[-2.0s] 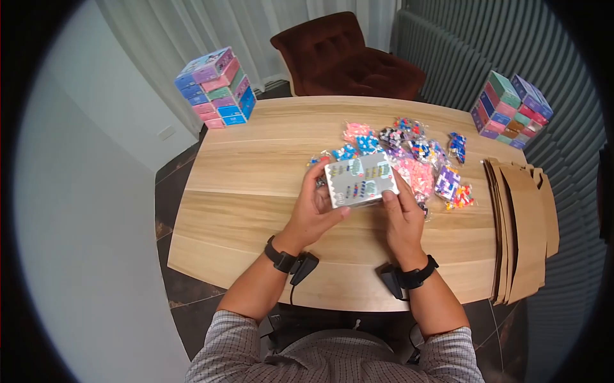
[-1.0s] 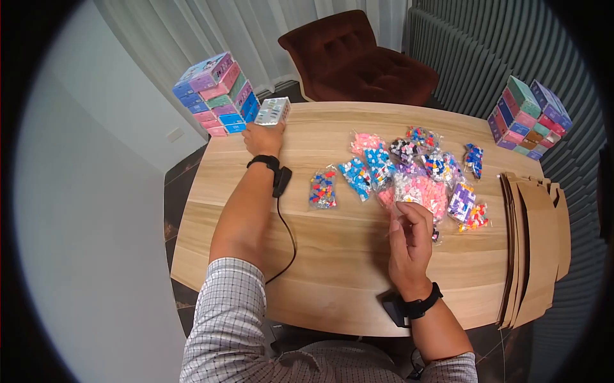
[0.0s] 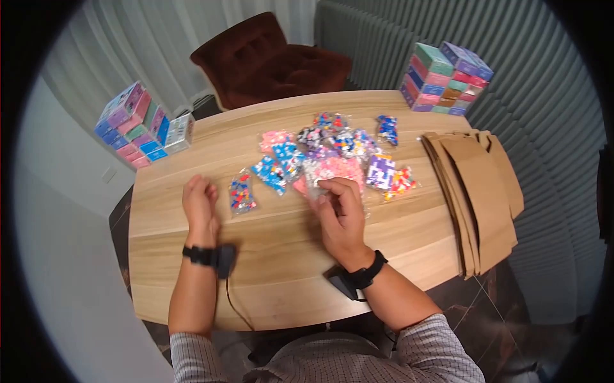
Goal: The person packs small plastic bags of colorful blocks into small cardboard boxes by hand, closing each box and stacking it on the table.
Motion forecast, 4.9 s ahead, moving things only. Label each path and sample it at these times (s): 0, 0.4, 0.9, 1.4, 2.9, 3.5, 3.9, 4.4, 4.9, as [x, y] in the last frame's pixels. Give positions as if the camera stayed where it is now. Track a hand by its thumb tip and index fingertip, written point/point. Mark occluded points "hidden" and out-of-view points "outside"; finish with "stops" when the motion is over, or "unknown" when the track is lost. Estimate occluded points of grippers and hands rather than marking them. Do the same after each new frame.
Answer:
mint green cardboard box: [434, 58] [434, 58] [434, 58] [430, 56] [249, 213] [257, 219] [233, 200] [235, 186] [247, 202]
bag of red, blue and grey blocks: [242, 192] [242, 192] [242, 192] [242, 192] [242, 192] [242, 192] [242, 192] [242, 192] [282, 214]
left hand: [202, 176]/[199, 173] [216, 201]/[211, 196] [220, 201]/[216, 199] [221, 200]/[217, 200] [206, 194]/[236, 188] [216, 201]/[247, 191] [183, 197]/[215, 183] [189, 191]/[219, 177] [198, 196]/[236, 184]
right hand: [322, 200]/[321, 184] [360, 176]/[363, 155] [425, 77]/[442, 57] [430, 74]/[439, 66] [272, 233]/[268, 209] [280, 238]/[285, 214] [275, 246]/[274, 228] [283, 230]/[277, 212] [288, 227]/[284, 201]

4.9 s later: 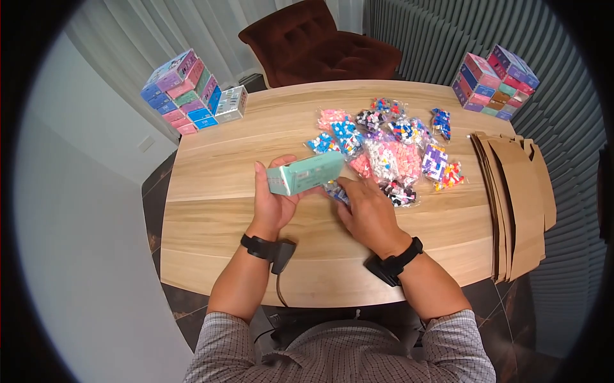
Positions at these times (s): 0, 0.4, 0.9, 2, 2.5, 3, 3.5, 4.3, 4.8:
mint green cardboard box: [304, 174] [303, 178] [292, 175] [315, 192] [302, 181] [310, 187] [312, 190] [316, 187] [320, 180]
bag of red, blue and grey blocks: [337, 191] [370, 165] [338, 191] [331, 200] [312, 180] hidden hidden hidden hidden
left hand: [252, 163]/[294, 156] [256, 162]/[281, 150] [251, 158]/[279, 149] [275, 165]/[308, 163] [258, 158]/[296, 152] [267, 162]/[303, 156] [271, 163]/[306, 158] [266, 164]/[304, 157] [293, 182]/[303, 152]
right hand: [342, 204]/[343, 178] [365, 177]/[375, 156] [350, 208]/[341, 189] [340, 205]/[338, 196] [349, 205]/[344, 186] [343, 199]/[343, 181] [343, 200]/[344, 187] [341, 207]/[341, 169] [357, 196]/[356, 155]

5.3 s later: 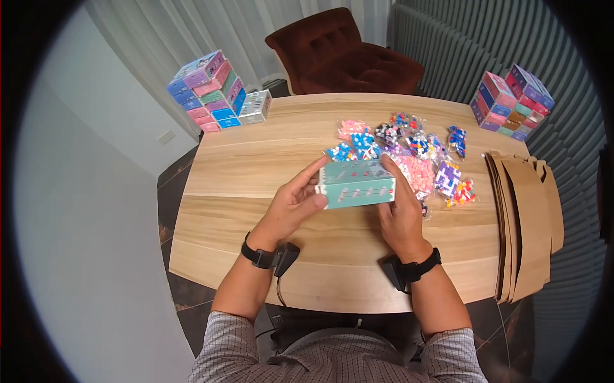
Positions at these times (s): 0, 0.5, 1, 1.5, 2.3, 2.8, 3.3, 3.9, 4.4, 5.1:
mint green cardboard box: [357, 184] [345, 161] [255, 96] [251, 99] stops
pink cardboard box: [499, 90] [499, 90] [499, 90] [499, 90] [499, 90] [497, 86] [497, 86] [383, 125] [325, 186] [316, 187]
left hand: [329, 198]/[327, 160] [321, 181]/[317, 145] [262, 104]/[235, 102] [261, 111]/[230, 107] [305, 176]/[302, 172] [319, 183]/[316, 182] [320, 185]/[318, 183] [304, 173]/[312, 156] [281, 166]/[308, 162] [277, 159]/[315, 159]
right hand: [383, 194]/[386, 160] [385, 191]/[396, 157] [387, 191]/[390, 163] [388, 190]/[390, 162] [479, 119]/[498, 106] [496, 98]/[515, 90] [495, 96]/[512, 99] [405, 151]/[419, 124] [346, 221]/[350, 197] [391, 188]/[398, 162]

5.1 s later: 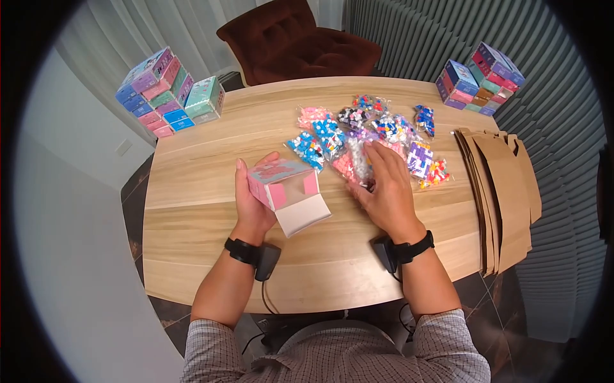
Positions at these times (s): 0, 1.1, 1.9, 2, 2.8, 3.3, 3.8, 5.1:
pink cardboard box: [281, 184] [285, 186] [297, 193] [296, 192] [303, 190] [305, 194] [309, 201] [303, 179]
bag of white blocks: [362, 159] [308, 204] [305, 212] [303, 213] [311, 198] hidden hidden hidden
left hand: [236, 160]/[276, 153] [239, 159]/[280, 155] [251, 162]/[292, 161] [250, 161]/[291, 161] [257, 161]/[301, 157] [260, 162]/[303, 159] [268, 165]/[311, 165] [263, 175]/[277, 149]
right hand: [362, 177]/[369, 148] [334, 224]/[326, 206] [331, 225]/[319, 212] [332, 225]/[317, 213] [332, 213]/[335, 191] [331, 212]/[331, 190] [330, 216]/[330, 191] [332, 214]/[357, 156]

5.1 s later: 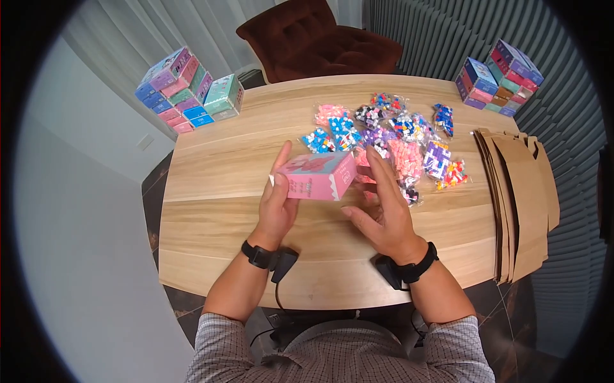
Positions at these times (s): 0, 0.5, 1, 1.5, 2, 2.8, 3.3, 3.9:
pink cardboard box: [315, 175] [322, 181] [327, 180] [340, 177] [222, 84] [217, 83] stops
left hand: [276, 171]/[292, 145] [296, 198]/[285, 146] [309, 196]/[291, 149] [323, 209]/[312, 159] [234, 94]/[206, 92] [225, 97]/[196, 91] [277, 158]/[282, 159] [294, 176]/[293, 178]
right hand: [343, 211]/[369, 154] [345, 212]/[369, 152] [354, 203]/[369, 150] [364, 192]/[379, 147] [369, 190]/[376, 152] [373, 190]/[372, 161] [401, 171]/[418, 137] [473, 83]/[493, 81]

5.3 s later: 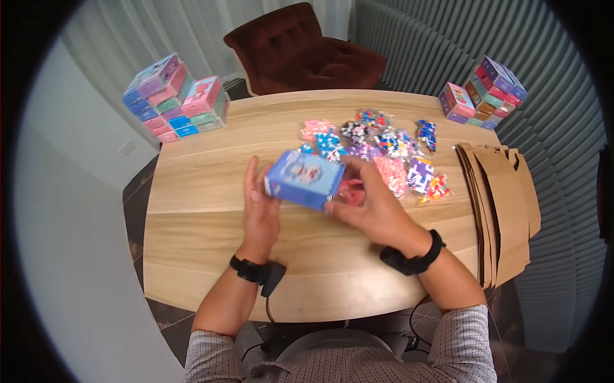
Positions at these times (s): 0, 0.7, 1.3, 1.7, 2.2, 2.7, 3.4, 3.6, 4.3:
blue cardboard box: [305, 179] [287, 191] [299, 199] [298, 201] [285, 194] [282, 193] [287, 191] [299, 200] [299, 207]
bag of pink blocks: [391, 175] [391, 175] [391, 175] [391, 175] [386, 177] [389, 162] [321, 213] [323, 220] [311, 224]
left hand: [250, 186]/[259, 160] [241, 175]/[272, 169] [252, 177]/[288, 173] [252, 175]/[289, 175] [243, 173]/[282, 171] [241, 171]/[283, 164] [249, 173]/[279, 160] [258, 176]/[289, 165] [260, 177]/[299, 174]
right hand: [331, 204]/[346, 158] [318, 233]/[315, 216] [317, 237]/[310, 218] [327, 225]/[329, 201] [378, 182]/[386, 166] [387, 183]/[401, 156] [337, 231]/[332, 208] [330, 233]/[330, 207] [331, 233]/[327, 225]

